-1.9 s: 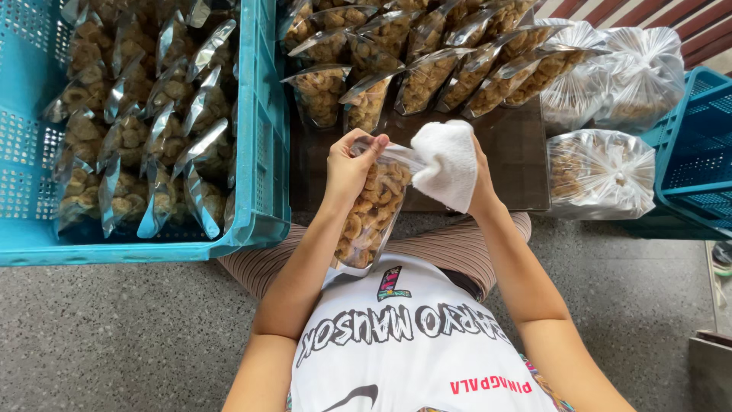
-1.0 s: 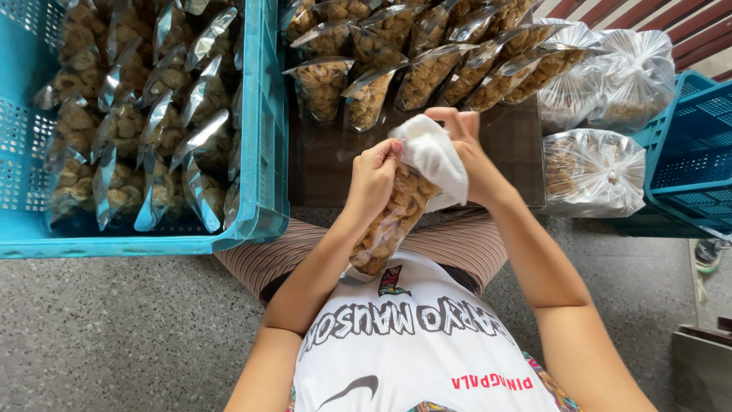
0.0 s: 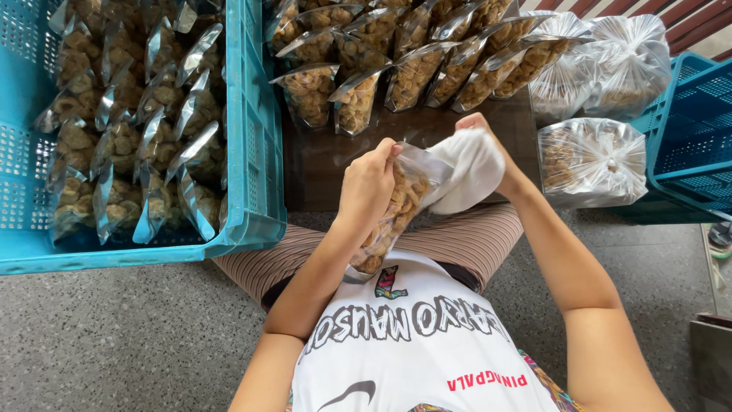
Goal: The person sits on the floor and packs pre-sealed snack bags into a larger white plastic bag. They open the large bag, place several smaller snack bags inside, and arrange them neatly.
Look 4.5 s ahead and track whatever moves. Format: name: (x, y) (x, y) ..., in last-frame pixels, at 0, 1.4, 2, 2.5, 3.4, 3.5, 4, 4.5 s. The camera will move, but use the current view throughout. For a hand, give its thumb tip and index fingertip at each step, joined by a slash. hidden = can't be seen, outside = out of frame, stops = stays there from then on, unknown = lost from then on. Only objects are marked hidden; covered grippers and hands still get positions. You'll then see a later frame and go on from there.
clear-front foil snack pouch: (395, 212) (386, 175) (381, 159) (389, 136) (340, 92) (349, 101) (370, 118) (419, 136)
white wiping cloth: (467, 169) (435, 162) (405, 112) (379, 105) (400, 170) (411, 171) (388, 168) (427, 175)
left hand: (396, 149)/(393, 151) (356, 104)/(363, 114) (368, 120)/(386, 109) (416, 163)/(376, 117) (316, 116)/(319, 89) (303, 106)/(332, 94) (348, 99)/(371, 81) (419, 129)/(415, 108)
right hand: (450, 161)/(453, 133) (434, 139)/(425, 129) (377, 176)/(387, 140) (408, 104)/(390, 98) (390, 155)/(403, 122) (402, 153)/(410, 129) (379, 191)/(384, 176) (406, 161)/(416, 131)

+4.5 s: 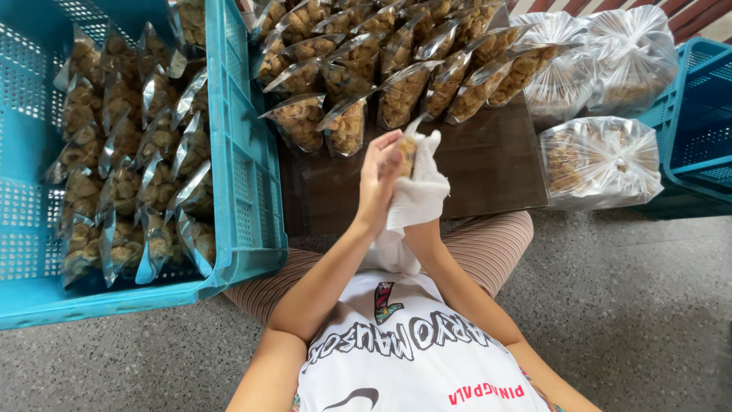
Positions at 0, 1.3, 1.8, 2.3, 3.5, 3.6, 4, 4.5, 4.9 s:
clear-front foil snack pouch: (404, 158) (373, 138) stops
clear-front foil snack pouch: (189, 23) (189, 23) (196, 57) (205, 97) (358, 247) (358, 247) (357, 252) (361, 262) (368, 254)
white wiping cloth: (416, 195) (383, 179) (345, 126) (337, 142) (406, 172) (395, 186) (379, 199) (374, 204) (398, 197)
left hand: (399, 154)/(399, 130) (258, 173)/(246, 151) unknown
right hand: (394, 183)/(401, 153) (383, 154)/(386, 138) (344, 120)/(346, 102) (324, 127)/(325, 100) (389, 205)/(388, 181) (384, 208)/(381, 182) (382, 213)/(380, 188) (377, 211)/(366, 198) (410, 217)/(403, 199)

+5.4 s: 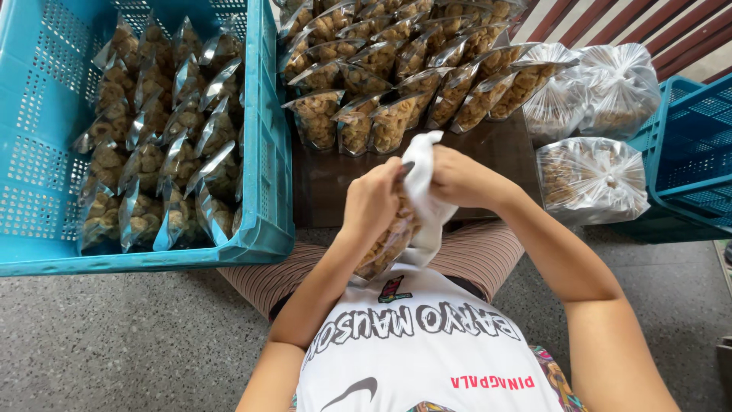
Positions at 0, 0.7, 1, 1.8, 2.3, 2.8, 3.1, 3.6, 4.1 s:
clear-front foil snack pouch: (389, 229) (394, 178) (410, 169) (394, 125) (385, 132) (382, 120) (379, 123) (382, 122) (408, 148)
white wiping cloth: (424, 195) (457, 161) (440, 161) (414, 162) (408, 119) (379, 188) (413, 143) (416, 202) (420, 174)
left hand: (389, 177)/(396, 169) (362, 118)/(367, 114) (394, 107)/(383, 90) (398, 164)/(379, 125) (393, 181)/(372, 136) (350, 172)/(358, 133) (388, 173)/(373, 132) (361, 118)/(369, 110) (393, 139)/(403, 128)
right hand: (423, 184)/(416, 174) (449, 156)/(440, 153) (439, 164)/(432, 148) (426, 143)/(413, 129) (405, 140)/(404, 125) (375, 212)/(373, 188) (389, 169)/(392, 143) (427, 185)/(432, 161) (406, 160)/(421, 126)

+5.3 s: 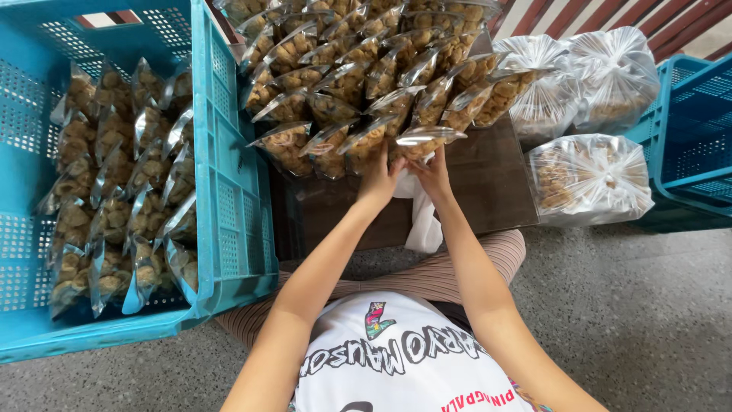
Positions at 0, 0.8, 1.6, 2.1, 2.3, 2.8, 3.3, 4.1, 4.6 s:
clear-front foil snack pouch: (423, 147) (407, 134) stops
white wiping cloth: (421, 212) (322, 179) (212, 225) stops
roll of white plastic bags: hidden hidden hidden hidden hidden outside (385, 37) (440, 197) (391, 209)
large translucent white plastic bag: hidden hidden hidden hidden hidden hidden hidden (367, 192) (339, 250)
left hand: (406, 157)/(392, 135) (288, 179)/(270, 159) (228, 206)/(207, 171) (309, 6)/outside (315, 0)/outside outside (353, 25)/outside (326, 162)/(319, 153) (366, 217)/(361, 164)
right hand: (404, 158)/(421, 133) (329, 216)/(340, 157) (286, 151)/(274, 144) (391, 12)/outside outside outside (379, 41)/(374, 28) (457, 196)/(420, 182) (389, 231)/(383, 199)

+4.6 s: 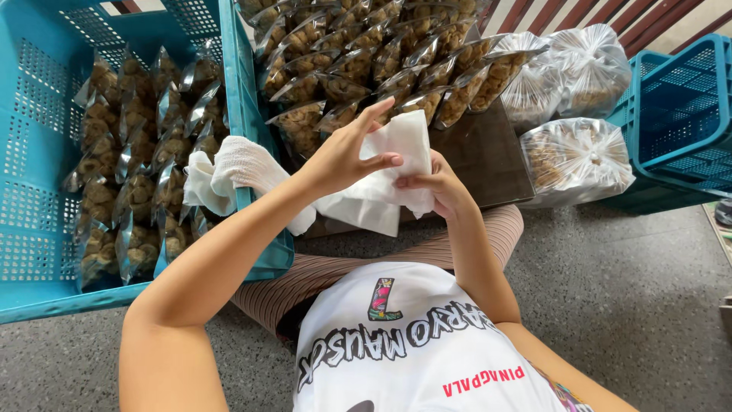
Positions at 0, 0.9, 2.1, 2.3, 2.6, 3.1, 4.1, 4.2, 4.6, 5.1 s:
roll of white plastic bags: (412, 160) (449, 166) (425, 177) (432, 176) (449, 172) (417, 175) (488, 137) (475, 120) outside outside
large translucent white plastic bag: (364, 200) (369, 169) (359, 196) (360, 201) (358, 184) (352, 210) (331, 169) (332, 160) (325, 124) (326, 101)
left hand: (392, 162)/(386, 116) (344, 165)/(345, 149) (387, 161)/(388, 115) (391, 166)/(381, 158) (370, 159)/(361, 154) (381, 164)/(376, 161) (327, 108)/(321, 108) (322, 100)/(317, 103) (295, 45)/(296, 50) outside
right hand: (409, 184)/(401, 158) (456, 156)/(430, 147) (426, 167)/(408, 155) (434, 160)/(413, 155) (446, 158)/(428, 152) (405, 158)/(401, 146) (513, 109)/(507, 104) (504, 94)/(492, 92) outside outside

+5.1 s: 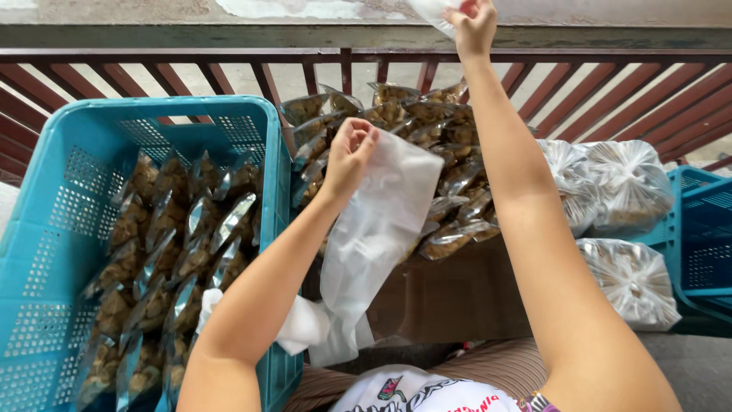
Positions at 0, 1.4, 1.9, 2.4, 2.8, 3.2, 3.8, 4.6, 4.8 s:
large translucent white plastic bag: (372, 235) (417, 339) (433, 320) (402, 348) (395, 312) (396, 278) (404, 292) (456, 274) (457, 270)
left hand: (375, 132)/(373, 134) (425, 336)/(421, 324) (360, 260)/(370, 268) (380, 267)/(385, 275) (331, 249)/(331, 249) (244, 213)/(248, 216) (243, 211)/(253, 219) (359, 268)/(345, 260) (362, 274)/(344, 269)
right hand: (447, 14)/(454, 11) (443, 348)/(456, 336) (506, 307)/(494, 302) (477, 342)/(484, 304) (519, 309)/(532, 307) (572, 306)/(594, 301) (517, 308)/(505, 305) (531, 314)/(526, 313) (550, 312)/(544, 308)

